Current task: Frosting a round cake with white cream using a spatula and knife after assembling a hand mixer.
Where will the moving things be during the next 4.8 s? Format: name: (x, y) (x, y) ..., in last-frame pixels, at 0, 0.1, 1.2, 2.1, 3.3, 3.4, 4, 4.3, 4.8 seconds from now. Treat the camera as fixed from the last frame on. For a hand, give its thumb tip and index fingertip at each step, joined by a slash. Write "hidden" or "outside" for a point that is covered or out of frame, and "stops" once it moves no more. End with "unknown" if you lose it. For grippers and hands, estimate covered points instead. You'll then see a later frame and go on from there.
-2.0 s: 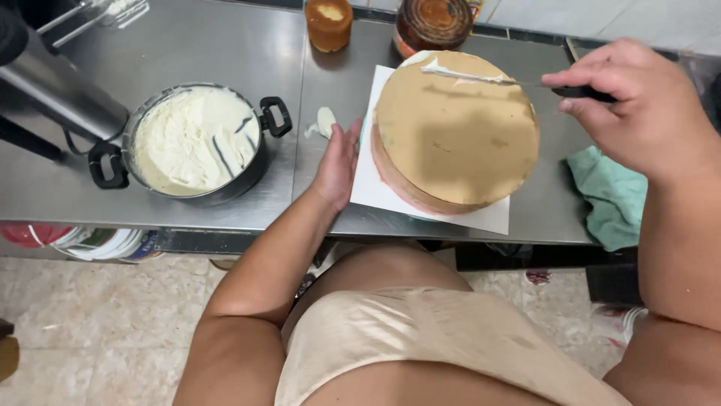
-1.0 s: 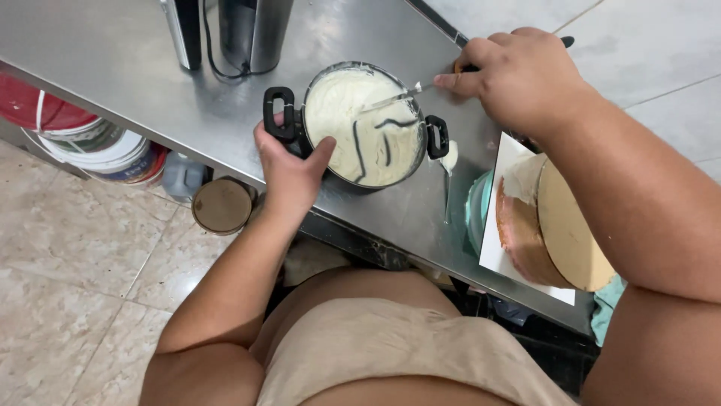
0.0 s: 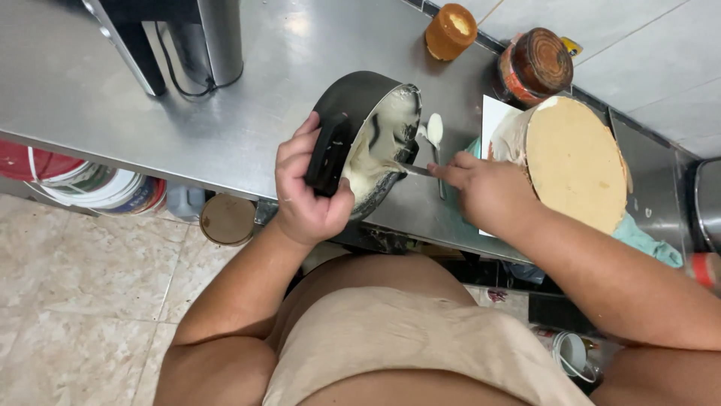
metal icing spatula with black handle: (419, 170) (416, 178) (403, 194) (584, 168) (531, 105) (526, 110) (521, 159) (530, 143) (535, 134)
black two-handled pot of white cream: (366, 144) (366, 145) (335, 126) (310, 126) stops
round cake on square white board: (561, 169) (561, 169) (561, 169) (548, 167) (544, 170) (542, 172) (542, 179) (540, 176) (538, 173)
left hand: (341, 174)/(318, 160) (342, 178)/(317, 166) (240, 149)/(239, 133) (481, 223)/(470, 206) (483, 235)/(476, 216) stops
right hand: (460, 182)/(435, 175) (455, 190)/(430, 181) (429, 221)/(423, 191) (616, 161)/(605, 168) (576, 76)/(566, 93) (592, 94)/(542, 96) (566, 127)/(543, 144) (559, 119)/(550, 122) (575, 104)/(549, 115)

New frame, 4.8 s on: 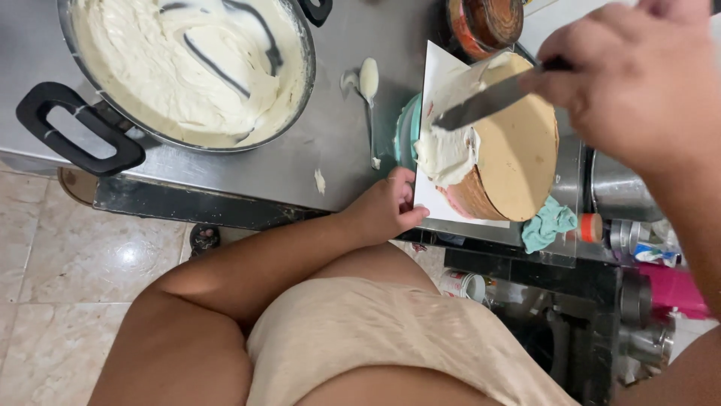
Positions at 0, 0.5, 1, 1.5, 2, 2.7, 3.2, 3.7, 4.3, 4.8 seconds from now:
metal icing spatula with black handle: (501, 96) (491, 50) (477, 106) (475, 156) (502, 119) (537, 73) (503, 55) (475, 108) (471, 159) (531, 128)
round cake on square white board: (489, 140) (488, 135) (487, 141) (487, 139) (497, 135) (500, 133) (497, 134) (488, 139) (486, 141) (508, 142)
left hand: (426, 213)/(416, 187) (427, 214)/(416, 188) (425, 208)/(415, 184) (426, 207)/(416, 176) (426, 205)/(417, 178) (428, 206)/(417, 181) (426, 205)/(414, 180) (424, 200)/(413, 165) (420, 198)/(409, 160) (420, 193)/(412, 160)
right hand: (553, 63)/(522, 73) (536, 25)/(552, 35) (509, 70)/(527, 65) (498, 124)/(510, 135) unknown

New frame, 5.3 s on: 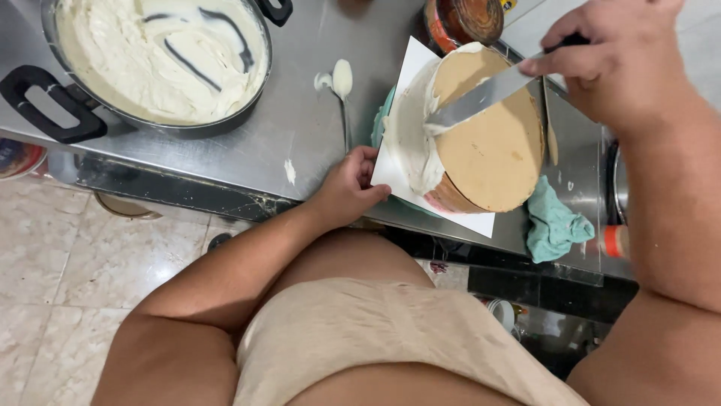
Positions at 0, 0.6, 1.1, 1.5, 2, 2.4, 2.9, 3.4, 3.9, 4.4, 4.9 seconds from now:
metal icing spatula with black handle: (498, 88) (544, 43) (392, 79) (282, 34) (272, 97) (271, 164) (245, 202) (247, 171) (424, 137) (531, 171) (517, 104)
black two-handled pot of white cream: (160, 47) (160, 47) (173, 45) (148, 58) (132, 98) (144, 102) (152, 99) (145, 68) (139, 38) (131, 55) (131, 55)
round cake on square white board: (471, 129) (474, 136) (474, 136) (474, 136) (474, 136) (474, 136) (474, 136) (474, 136) (474, 136) (473, 143) (469, 140)
left hand: (388, 189)/(381, 160) (381, 213)/(365, 160) (118, 113)/(66, 116) (78, 109)/(21, 116) (78, 149)/(49, 128) (93, 171)/(57, 189) (95, 174)/(52, 203) (50, 117)/(9, 136) (45, 125)/(14, 130) (387, 206)/(395, 195) (400, 193)/(380, 134)
right hand: (548, 45)/(526, 71) (594, 45)/(580, 30) (440, 106)/(411, 62) (363, 64)/(319, 49) (347, 145)/(307, 106) (330, 189)/(289, 165) (284, 228)/(249, 198) (279, 216)/(269, 168) (419, 207)/(442, 153) (533, 218)/(549, 174) (561, 123)/(550, 106)

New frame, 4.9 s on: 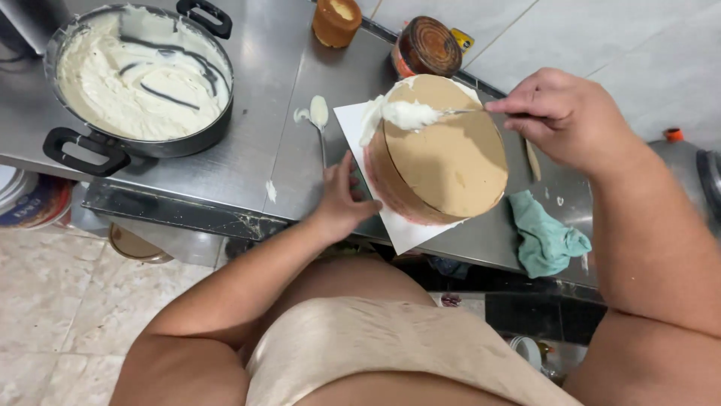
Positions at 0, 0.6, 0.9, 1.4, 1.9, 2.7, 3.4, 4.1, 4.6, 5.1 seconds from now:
metal icing spatula with black handle: (464, 111) (414, 100) (414, 69) (379, 127) (417, 62) (422, 88) (411, 72) (386, 88) (385, 119) (372, 117)
round cake on square white board: (435, 151) (426, 153) (421, 151) stops
left hand: (378, 204)/(356, 154) (384, 218)/(352, 155) (381, 217)/(353, 157) (379, 219)/(352, 158) (378, 215)/(350, 157) (376, 214)/(351, 156) (377, 214)/(354, 159) (378, 209)/(354, 158) stops
right hand: (506, 124)/(491, 108) (459, 68)/(422, 95) (466, 39)/(423, 63) (389, 112)/(408, 112) (454, 27)/(430, 55) (461, 50)/(438, 71) (444, 40)/(421, 66) (412, 65)/(400, 76) (431, 85)/(404, 104) (379, 100)/(395, 94)

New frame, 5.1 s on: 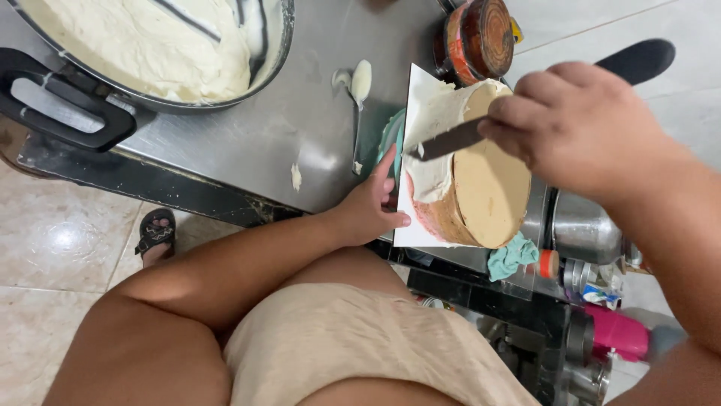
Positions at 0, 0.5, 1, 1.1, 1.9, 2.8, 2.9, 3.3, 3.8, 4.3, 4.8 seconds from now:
metal icing spatula with black handle: (464, 135) (456, 161) (470, 97) (469, 106) (489, 118) (476, 99) (472, 108) (460, 147) (483, 141) (593, 112) (356, 32)
round cake on square white board: (469, 167) (461, 167) (467, 165) (468, 164) (471, 164) (472, 165) (471, 165) (468, 166) (475, 165) (481, 169) (485, 176)
left hand: (412, 218)/(392, 145) (408, 219)/(390, 145) (411, 218)/(391, 143) (412, 218)/(391, 142) (410, 215)/(392, 142) (399, 198)/(393, 143) (394, 188)/(388, 141) (381, 177)/(378, 134) (395, 184)/(412, 143) (390, 187)/(382, 147) (126, 144)/outside
right hand: (482, 120)/(504, 119) (499, 142)/(511, 164) (533, 95)/(528, 101) (527, 107)/(521, 112) (558, 110)/(511, 111) (555, 99)/(525, 98) (558, 107)/(530, 114) (521, 130)/(511, 143) (536, 116)/(503, 134) (690, 103)/(639, 108) (456, 57)/(402, 21)

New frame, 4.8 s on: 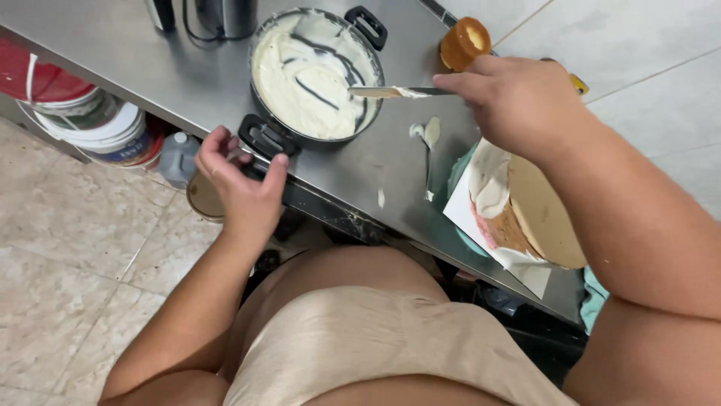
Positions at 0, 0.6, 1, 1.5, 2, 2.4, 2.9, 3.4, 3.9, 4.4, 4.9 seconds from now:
metal icing spatula with black handle: (415, 91) (384, 134) (376, 171) (390, 170) (590, 200) (579, 225) (546, 143) (514, 148) (515, 135) (493, 165) (513, 139)
black two-handled pot of white cream: (315, 77) (327, 91) (331, 100) (329, 89) (311, 128) stops
round cake on square white board: (524, 205) (524, 205) (524, 205) (524, 205) (524, 205) (539, 188) (531, 191) (522, 192) stops
left hand: (282, 158)/(234, 134) (287, 159)/(264, 159) (288, 167)/(263, 167) (272, 152)/(252, 144) (271, 200)/(259, 192) (453, 225)/(459, 211) (457, 205)/(458, 176) (450, 205)/(460, 183) (453, 205)/(451, 169) (452, 202)/(442, 163) (452, 201)/(442, 163)
right hand: (486, 99)/(444, 81) (433, 130)/(416, 134) (406, 183)/(388, 168) (423, 191)/(412, 164) (655, 209)/(620, 207) (615, 235)/(606, 226) (584, 128)/(564, 148) (533, 135)/(543, 147) (577, 130)/(565, 140) (513, 142)/(531, 160) (573, 137)/(569, 146)

